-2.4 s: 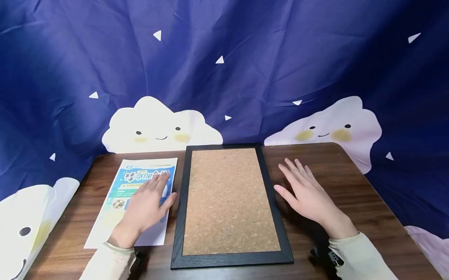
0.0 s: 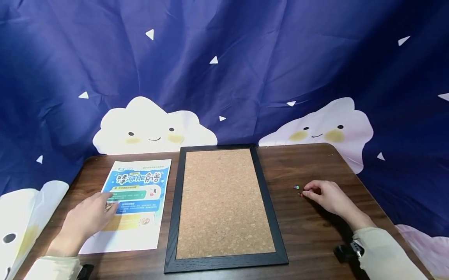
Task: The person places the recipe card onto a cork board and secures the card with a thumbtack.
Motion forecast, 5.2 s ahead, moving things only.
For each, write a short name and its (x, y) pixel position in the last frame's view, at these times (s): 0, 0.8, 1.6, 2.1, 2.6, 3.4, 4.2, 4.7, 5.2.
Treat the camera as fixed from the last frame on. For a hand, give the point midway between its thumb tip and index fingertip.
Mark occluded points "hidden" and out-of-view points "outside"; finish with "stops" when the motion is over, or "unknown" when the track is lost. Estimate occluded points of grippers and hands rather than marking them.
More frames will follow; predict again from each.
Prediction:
recipe card: (127, 202) (126, 204) (124, 205) (124, 204) (120, 204) (124, 197) (154, 194) (169, 194) (184, 195)
red thumbtack: (302, 195) (301, 196) (304, 194) (307, 193) (306, 193) (304, 190) (297, 185) (289, 184) (282, 182)
left hand: (120, 200) (108, 210) (101, 206) (99, 203) (92, 204) (100, 202) (130, 198) (146, 198) (161, 198)
right hand: (308, 192) (306, 195) (309, 194) (311, 192) (312, 190) (310, 187) (302, 183) (295, 181) (289, 180)

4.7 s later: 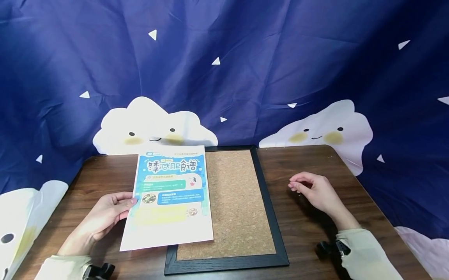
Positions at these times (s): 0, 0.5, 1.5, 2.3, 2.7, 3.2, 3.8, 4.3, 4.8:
recipe card: (169, 194) (185, 196) (209, 196) (219, 198) stops
red thumbtack: (290, 185) (283, 183) (259, 177) (244, 167) (236, 166) (228, 162) (221, 158) stops
left hand: (146, 199) (161, 199) (186, 198) (196, 197) stops
right hand: (296, 183) (289, 182) (266, 176) (248, 169) (241, 165) (233, 161) (225, 157) stops

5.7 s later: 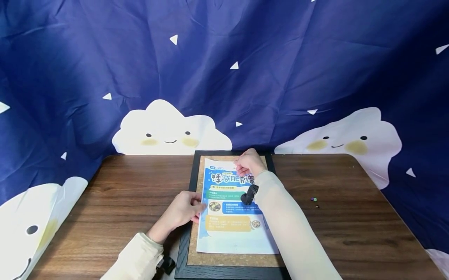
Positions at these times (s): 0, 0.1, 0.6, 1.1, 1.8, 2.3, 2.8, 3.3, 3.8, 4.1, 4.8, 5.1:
right hand: (241, 163) (240, 163) (244, 162) (250, 171) (263, 175) (274, 178) (288, 185) (306, 190) (317, 194) (322, 198) (323, 205) (322, 206)

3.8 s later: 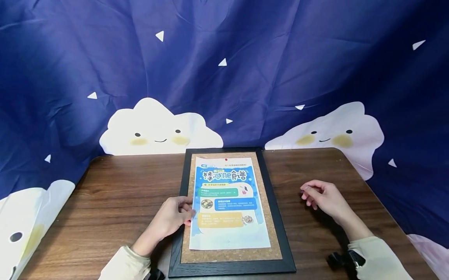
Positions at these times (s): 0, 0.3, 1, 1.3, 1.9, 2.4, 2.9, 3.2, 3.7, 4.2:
black thumbtack: (307, 200) (307, 200) (308, 200) (307, 199) (306, 201) (297, 200) (287, 196) (281, 195) (273, 195) (266, 194)
right hand: (306, 188) (311, 191) (312, 198) (311, 199) (311, 203) (302, 199) (292, 193) (288, 193) (280, 193) (272, 193)

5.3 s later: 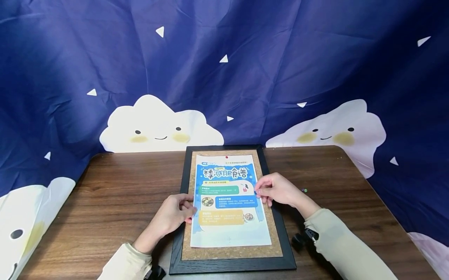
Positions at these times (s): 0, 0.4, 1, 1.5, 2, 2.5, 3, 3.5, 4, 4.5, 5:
right hand: (261, 192) (259, 192) (259, 192) (259, 192) (260, 191) (270, 188) (283, 192) (295, 188) (305, 185) (312, 185) (309, 190)

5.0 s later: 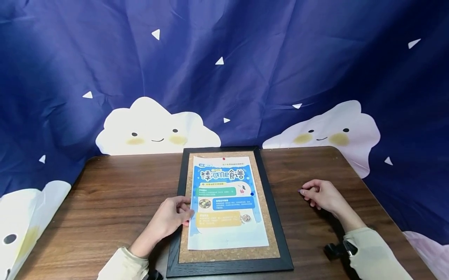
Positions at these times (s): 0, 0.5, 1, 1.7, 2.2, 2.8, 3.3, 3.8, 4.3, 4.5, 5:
green thumbtack: (302, 191) (301, 191) (302, 195) (286, 194) (263, 190) (252, 190) (239, 192) (230, 192) (220, 192) (212, 193) (201, 195)
right hand: (306, 190) (305, 192) (307, 193) (291, 190) (270, 188) (257, 190) (245, 191) (235, 192) (225, 190) (218, 190) (207, 191)

